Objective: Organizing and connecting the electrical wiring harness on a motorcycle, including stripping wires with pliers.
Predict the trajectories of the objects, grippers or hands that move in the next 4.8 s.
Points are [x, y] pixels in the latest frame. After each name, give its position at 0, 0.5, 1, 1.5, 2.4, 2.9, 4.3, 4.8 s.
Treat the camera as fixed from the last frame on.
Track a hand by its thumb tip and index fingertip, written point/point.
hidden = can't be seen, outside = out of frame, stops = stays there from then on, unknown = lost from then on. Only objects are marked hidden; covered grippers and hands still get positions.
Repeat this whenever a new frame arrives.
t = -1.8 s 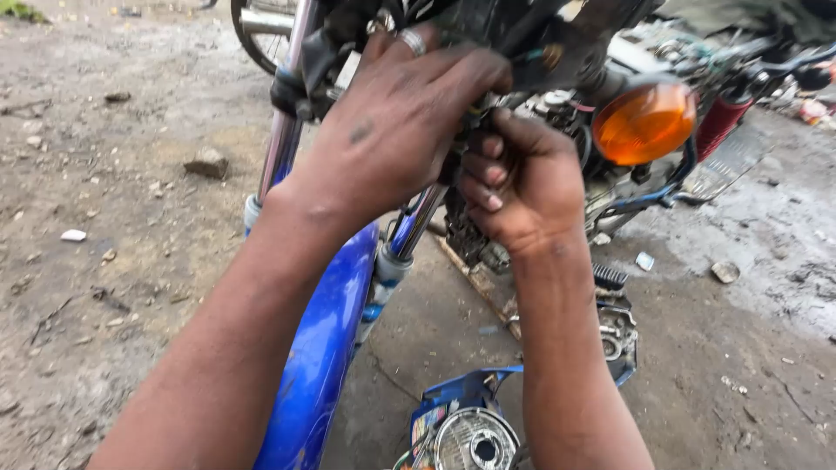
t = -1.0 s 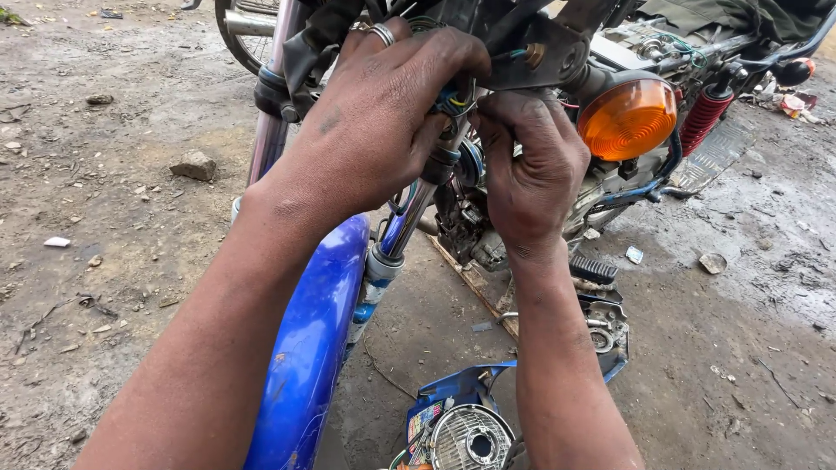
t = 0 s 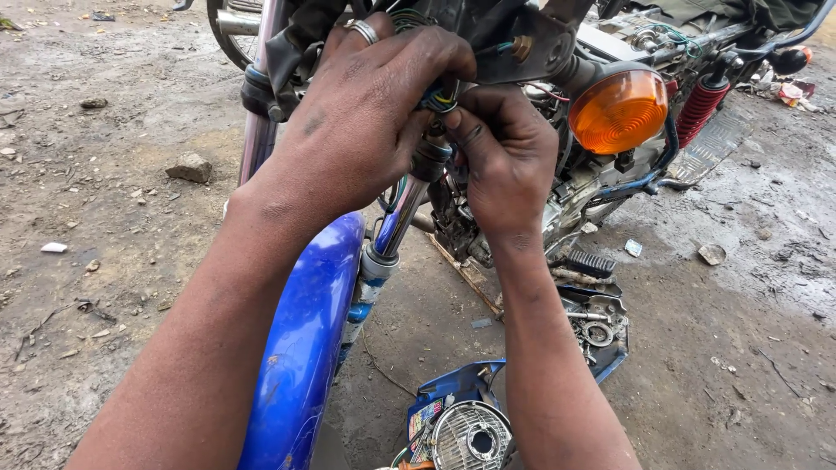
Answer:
wiring harness with blue connector: [440, 97] [441, 96] [442, 103] [430, 79] [431, 87] [433, 83] [431, 91] [426, 90]
left hand: [406, 122]/[457, 78] [410, 124]/[457, 78] [400, 128]/[458, 80] [426, 107]/[458, 49] [399, 99]/[456, 41] [403, 91]/[450, 19] [433, 122]/[462, 51] [430, 115]/[456, 51]
right hand: [450, 110]/[457, 108] [464, 109]/[462, 103] [469, 115]/[462, 134] [475, 104]/[470, 88] [475, 94]/[468, 101] [479, 98]/[477, 92] [488, 103]/[479, 101] [472, 105]/[462, 102]

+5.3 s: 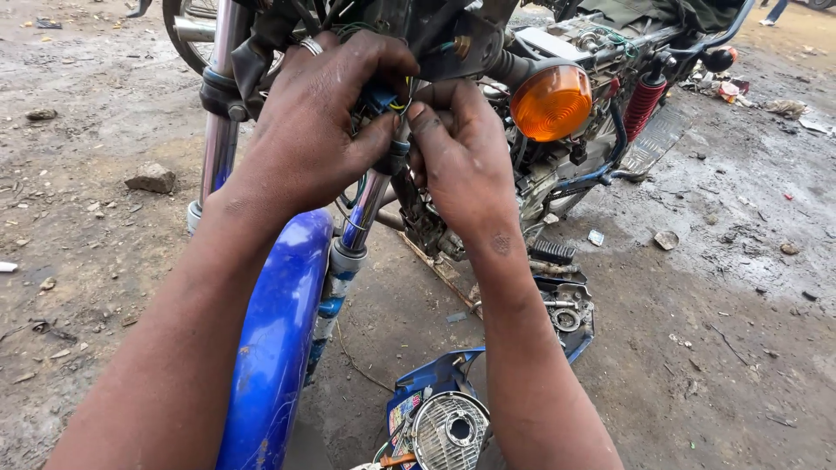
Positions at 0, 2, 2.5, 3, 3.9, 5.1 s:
wiring harness with blue connector: [381, 97] [398, 38] [398, 38] [398, 38] [386, 44] [401, 79]
left hand: [387, 123]/[405, 78] [276, 220]/[273, 198] [294, 193]/[287, 151] [369, 129]/[363, 72] [347, 154]/[355, 142] [394, 211]/[437, 186]

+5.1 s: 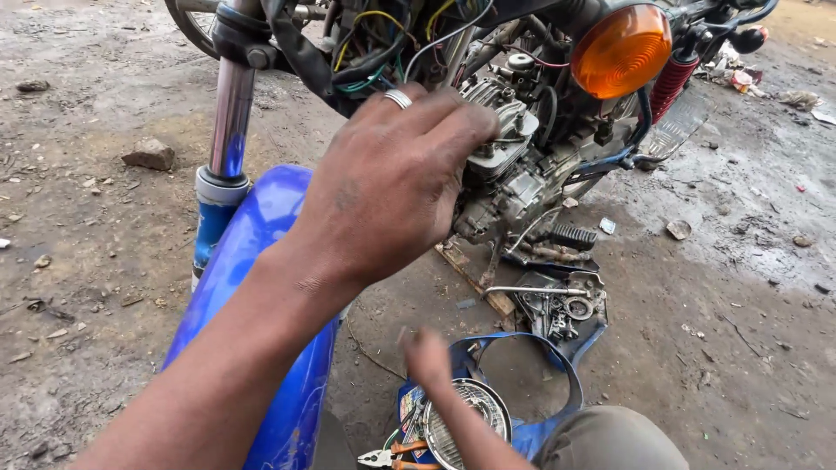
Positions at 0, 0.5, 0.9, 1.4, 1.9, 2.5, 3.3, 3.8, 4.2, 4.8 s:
orange-handled pliers: [396, 458] [407, 431] [426, 386] [505, 199] [530, 105] [514, 95] [497, 132] [513, 157] [506, 166] [561, 149]
wiring harness with blue connector: [451, 13] outside stops
left hand: [437, 164]/[489, 134] [439, 180]/[480, 157] [441, 185]/[475, 155] [433, 147]/[466, 116] [421, 109]/[441, 106] [443, 124]/[440, 146] [437, 97]/[437, 58] [468, 116]/[472, 69] [454, 118]/[461, 65] [435, 96]/[441, 39]

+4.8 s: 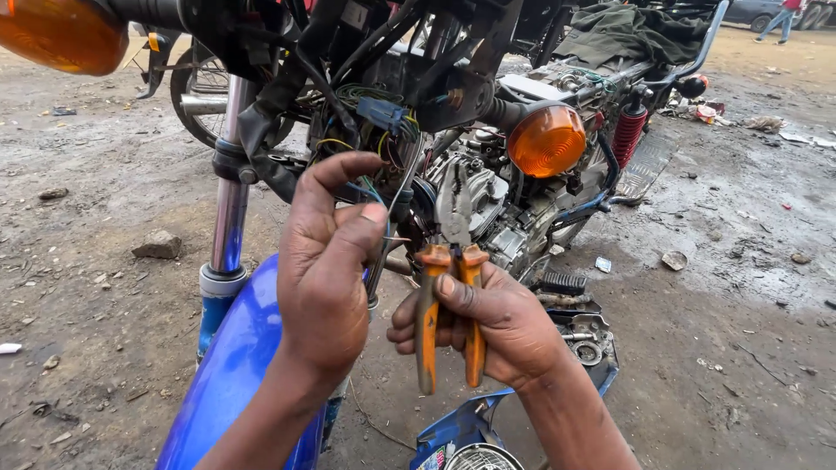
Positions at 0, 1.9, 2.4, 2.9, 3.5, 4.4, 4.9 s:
orange-handled pliers: [452, 265] hidden [440, 386] [489, 284] [538, 221] [512, 225] [505, 240]
headlight socket lead with black rubber boot: hidden hidden [495, 281] [368, 316] [450, 264] [454, 272] [445, 272]
left hand: [375, 213]/[376, 168] [487, 318]/[518, 295] [481, 285]/[456, 230] [364, 210]/[386, 186] [435, 275]/[436, 244] [451, 289]/[453, 253] [443, 273]/[430, 252]

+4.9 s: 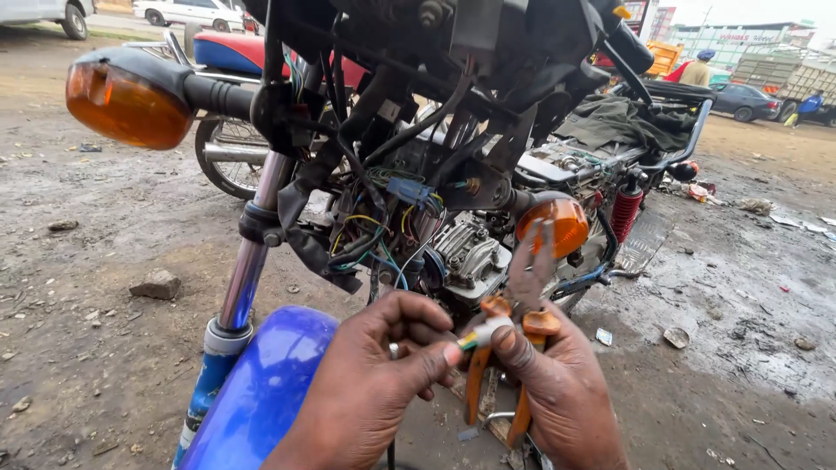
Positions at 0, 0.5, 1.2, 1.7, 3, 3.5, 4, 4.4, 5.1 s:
orange-handled pliers: [520, 317] [457, 337] [452, 350] [447, 352] [461, 363] [467, 344] [494, 329] [458, 339] [462, 340]
headlight socket lead with black rubber boot: [460, 346] [377, 364] [380, 342] [377, 342] [365, 434] [381, 421] [381, 426] [384, 417] [382, 424]
left hand: [458, 348]/[446, 325] [391, 288]/[379, 278] [415, 310]/[413, 297] [411, 309]/[411, 296] [422, 311]/[414, 298] [407, 311]/[420, 292] [428, 324]/[417, 296] [416, 303]/[408, 279] [427, 314]/[422, 287]
right hand: [497, 332]/[486, 315] [440, 393]/[447, 376] [420, 393]/[398, 342] [430, 380]/[419, 384] [433, 381]/[414, 392] [457, 356]/[419, 355] [460, 350]/[441, 350] [424, 369]/[419, 342] [445, 348]/[451, 338]

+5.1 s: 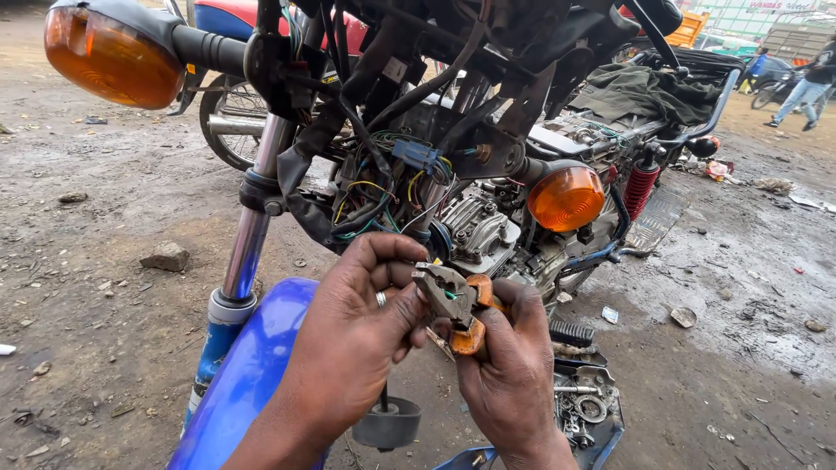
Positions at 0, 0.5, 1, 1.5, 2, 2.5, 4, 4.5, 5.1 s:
orange-handled pliers: [468, 313] [435, 336] [479, 311] [488, 309] [455, 322] [453, 313] [483, 315] [452, 330] [458, 318]
headlight socket lead with black rubber boot: [384, 394] [393, 392] [380, 365] [399, 365] [386, 386] [381, 398] [429, 305] [409, 292] [418, 311]
left hand: [432, 286]/[427, 258] [393, 284]/[391, 235] [374, 270]/[377, 217] [411, 285]/[427, 254] [414, 284]/[411, 241] [410, 290]/[419, 245] [417, 302]/[421, 232] [397, 294]/[368, 206] [416, 324]/[391, 211]
right hand: [449, 321]/[456, 311] [415, 381]/[408, 387] [480, 340]/[452, 353] [451, 334]/[442, 333] [427, 340]/[423, 321] [434, 326]/[444, 316] [446, 337]/[434, 326] [427, 358]/[432, 359] [444, 340]/[447, 319]

